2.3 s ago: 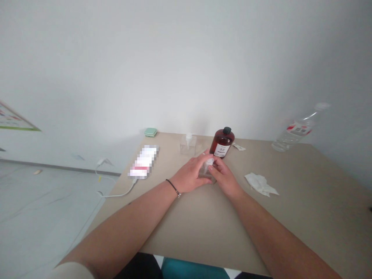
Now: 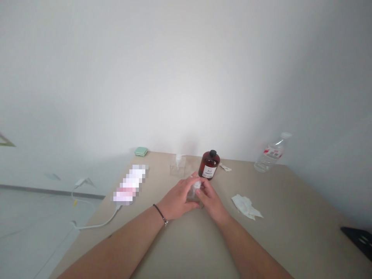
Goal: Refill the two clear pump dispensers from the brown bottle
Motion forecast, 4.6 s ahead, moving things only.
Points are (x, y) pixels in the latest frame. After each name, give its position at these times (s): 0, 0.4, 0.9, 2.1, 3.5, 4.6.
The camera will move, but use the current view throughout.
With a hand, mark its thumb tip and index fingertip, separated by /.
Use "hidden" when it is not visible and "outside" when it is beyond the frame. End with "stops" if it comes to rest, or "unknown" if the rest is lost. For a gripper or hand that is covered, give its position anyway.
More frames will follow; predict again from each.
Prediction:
white pump head: (197, 185) (197, 185) (197, 186) (197, 185) (197, 187) (211, 170)
left hand: (197, 206)/(201, 179) (197, 207)/(201, 179) (197, 207)/(201, 179) (197, 207)/(201, 180) (199, 208)/(202, 177) (197, 212)/(190, 168)
right hand: (195, 188)/(192, 182) (197, 187)/(192, 183) (197, 188)/(193, 182) (196, 188)/(192, 183) (193, 188)/(193, 180) (208, 170)/(206, 166)

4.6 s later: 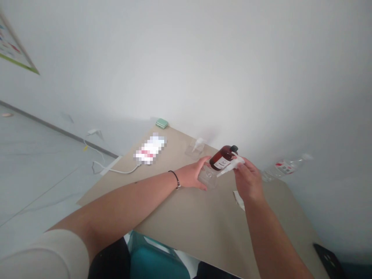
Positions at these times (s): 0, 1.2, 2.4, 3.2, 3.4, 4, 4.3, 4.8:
clear square dispenser bottle: (208, 176) (209, 177) (208, 176) (209, 176) (207, 177) (203, 165) (204, 163) (205, 161)
brown bottle with white label: (223, 158) (223, 158) (223, 158) (223, 158) (223, 158) (224, 159) (235, 171) (213, 188)
black bottle cap: (234, 149) (234, 149) (234, 149) (234, 149) (234, 149) (235, 147) (251, 158) (224, 178)
left hand: (208, 192)/(211, 155) (210, 192)/(213, 160) (202, 157)/(202, 152) (208, 177)/(204, 157) (207, 186)/(206, 160) (202, 172)/(199, 152) (202, 170)/(200, 156) (223, 209)/(220, 171)
right hand: (236, 161)/(232, 158) (228, 173)/(227, 165) (207, 184)/(215, 165) (209, 184)/(216, 164) (229, 170)/(233, 158) (233, 146)/(232, 147) (245, 156)/(244, 159) (219, 173)/(221, 176)

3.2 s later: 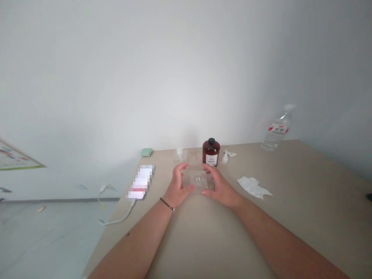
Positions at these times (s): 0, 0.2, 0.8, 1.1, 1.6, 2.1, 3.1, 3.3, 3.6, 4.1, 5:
clear square dispenser bottle: (198, 181) (198, 182) (191, 172) (193, 169) (191, 167) stops
brown bottle with white label: (211, 153) (211, 153) (211, 154) (221, 162) (205, 192) (206, 193) (203, 193) (203, 193) (203, 192) (202, 193) (201, 197)
black bottle cap: (212, 141) (212, 141) (211, 139) (224, 143) (204, 178) (202, 180) (198, 180) (199, 183) (199, 184) (209, 160) (211, 170)
left hand: (196, 183)/(186, 165) (202, 192)/(191, 166) (193, 180)/(182, 162) (194, 177)/(186, 164) (212, 213)/(201, 172) (212, 209)/(203, 179) (209, 209)/(203, 177) (209, 210)/(203, 178) (210, 209)/(202, 178) (209, 210)/(202, 179) (181, 174)/(183, 169)
right hand: (200, 189)/(201, 165) (212, 165)/(212, 151) (207, 140)/(210, 140) (217, 144)/(220, 147) (196, 176)/(203, 177) (196, 183)/(198, 177) (193, 182)/(197, 175) (192, 187)/(188, 172) (191, 191)/(184, 172) (204, 162)/(207, 162) (217, 186)/(210, 169)

